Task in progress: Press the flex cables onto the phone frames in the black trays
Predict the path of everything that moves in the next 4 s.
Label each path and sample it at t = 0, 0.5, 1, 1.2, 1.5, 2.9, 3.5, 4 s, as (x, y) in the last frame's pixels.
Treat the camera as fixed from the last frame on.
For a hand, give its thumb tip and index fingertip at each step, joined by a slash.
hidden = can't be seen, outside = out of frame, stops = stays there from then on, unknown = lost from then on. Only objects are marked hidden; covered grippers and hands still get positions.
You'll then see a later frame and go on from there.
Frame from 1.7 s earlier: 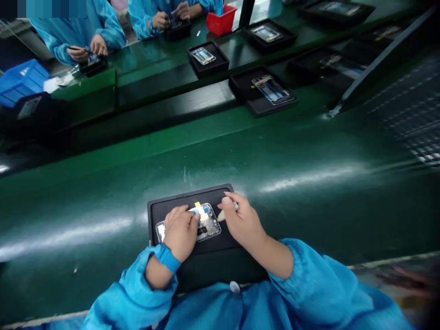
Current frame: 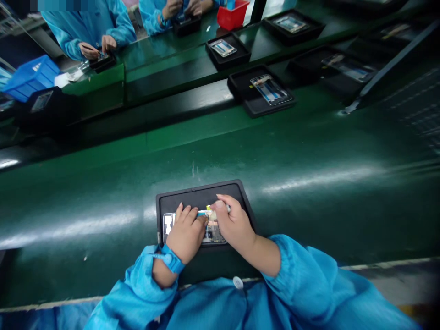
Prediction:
cream pen-shaped pressing tool: (219, 214) (219, 214) (201, 217) (202, 215) (219, 209) stops
left hand: (204, 222)/(204, 218) (203, 221)/(205, 218) (199, 225)/(205, 218) (199, 225)/(205, 217) (203, 222)/(205, 217) (180, 214)/(179, 207) (163, 205)/(156, 199) (163, 206)/(166, 207)
right hand: (217, 203)/(214, 197) (214, 206)/(209, 199) (201, 219)/(198, 219) (200, 219)/(196, 219) (215, 199)/(212, 195) (221, 189)/(217, 191) stops

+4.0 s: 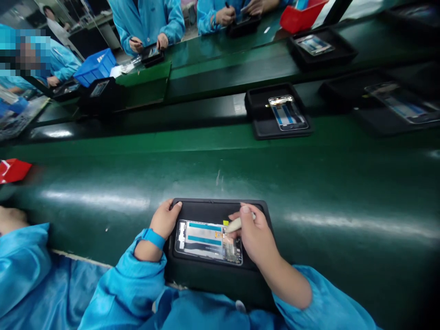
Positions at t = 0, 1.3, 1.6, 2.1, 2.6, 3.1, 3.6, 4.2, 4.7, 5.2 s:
cream pen-shaped pressing tool: (236, 224) (244, 211) hidden hidden hidden hidden hidden hidden hidden hidden
black tray: (219, 233) (103, 176) (102, 168) stops
phone frame with blue strips: (208, 242) (97, 169) (97, 162) stops
black tray: (278, 111) (278, 111) (278, 111) (255, 140) (231, 171) (205, 205) (221, 204) (215, 199) (232, 227) (234, 225)
phone frame with blue strips: (287, 113) (287, 113) (287, 113) (276, 122) (262, 133) (244, 146) (243, 146) (214, 215) (225, 227) (218, 228)
left hand: (181, 203)/(183, 205) (107, 196)/(114, 198) (110, 188)/(114, 191) (159, 189)/(163, 189) (171, 204)/(175, 205) (177, 211)/(176, 206) (194, 222)/(190, 212) (196, 224)/(191, 214) (201, 210)/(196, 207) (212, 254)/(210, 233)
right hand: (243, 205)/(237, 206) (244, 191)/(245, 196) unknown

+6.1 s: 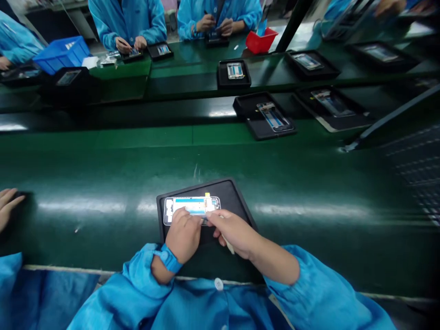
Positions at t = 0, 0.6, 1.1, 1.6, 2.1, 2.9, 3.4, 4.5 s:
cream pen-shaped pressing tool: (229, 245) (225, 221) (222, 221) (222, 223) (220, 216) (223, 217) (224, 215) (220, 199)
left hand: (199, 222)/(202, 221) (201, 225)/(205, 225) (201, 225)/(206, 224) (199, 226)/(206, 224) (202, 224)/(204, 225) (201, 219)/(204, 218) (204, 207)/(207, 197) (203, 204)/(206, 201)
right hand: (209, 211)/(208, 217) (230, 213)/(227, 207) (227, 212)/(223, 208) (214, 214)/(208, 217) (221, 203)/(216, 208) (229, 204)/(222, 206) (228, 201)/(221, 204) (225, 185)/(220, 187)

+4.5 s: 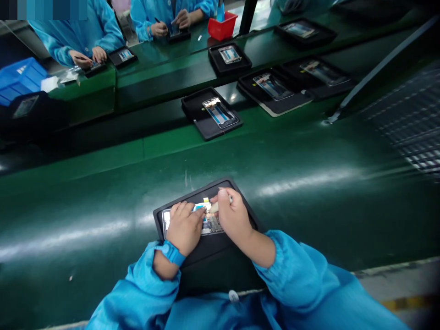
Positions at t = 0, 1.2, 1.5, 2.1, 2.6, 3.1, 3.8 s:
cream pen-shaped pressing tool: (217, 206) (202, 212) (216, 204) (214, 206) (204, 212) (212, 206) (213, 204)
right hand: (220, 192)/(215, 193) (195, 205)/(194, 210) (217, 190)/(212, 196) (215, 196)/(211, 194) (197, 205)/(196, 211) (214, 195)/(209, 196) (214, 191)/(211, 196)

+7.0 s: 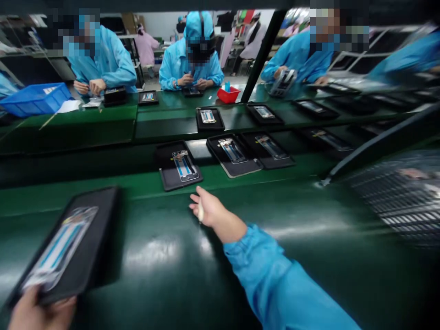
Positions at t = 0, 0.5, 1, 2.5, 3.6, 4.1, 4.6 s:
cream pen-shaped pressing tool: (201, 211) (185, 192) hidden (257, 292) (234, 291) (238, 282) (242, 278)
black tray: (179, 165) (171, 162) (182, 244) (198, 267) stops
phone frame with blue strips: (184, 165) (177, 161) (190, 249) (200, 278) (199, 279) (196, 275) (198, 273)
right hand: (197, 187)/(195, 189) (186, 169)/(183, 176) outside (247, 259)/(240, 251) (235, 285)/(227, 290) (239, 263)/(231, 269) (249, 262)/(242, 255)

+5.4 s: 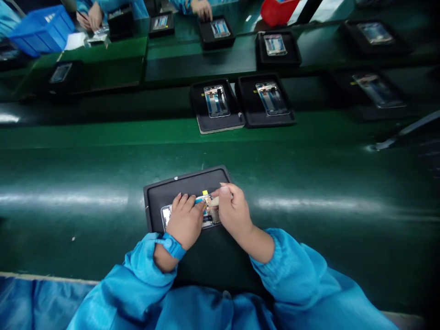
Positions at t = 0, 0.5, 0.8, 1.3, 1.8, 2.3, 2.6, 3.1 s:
cream pen-shaped pressing tool: (217, 201) (214, 201) (200, 199) (216, 197) (220, 194) (212, 200) (200, 200) (217, 199)
left hand: (202, 208)/(203, 203) (201, 209)/(203, 203) (198, 211)/(202, 202) (197, 204)/(200, 204) (184, 206)/(183, 199) (208, 215)/(207, 206) (205, 217)/(208, 208) (207, 215)/(204, 210)
right hand: (221, 189)/(218, 185) (218, 192)/(213, 189) (200, 195)/(197, 199) (224, 180)/(216, 189) (228, 175)/(221, 183) (217, 189)/(212, 187) (199, 198)/(196, 200) (225, 186)/(218, 191)

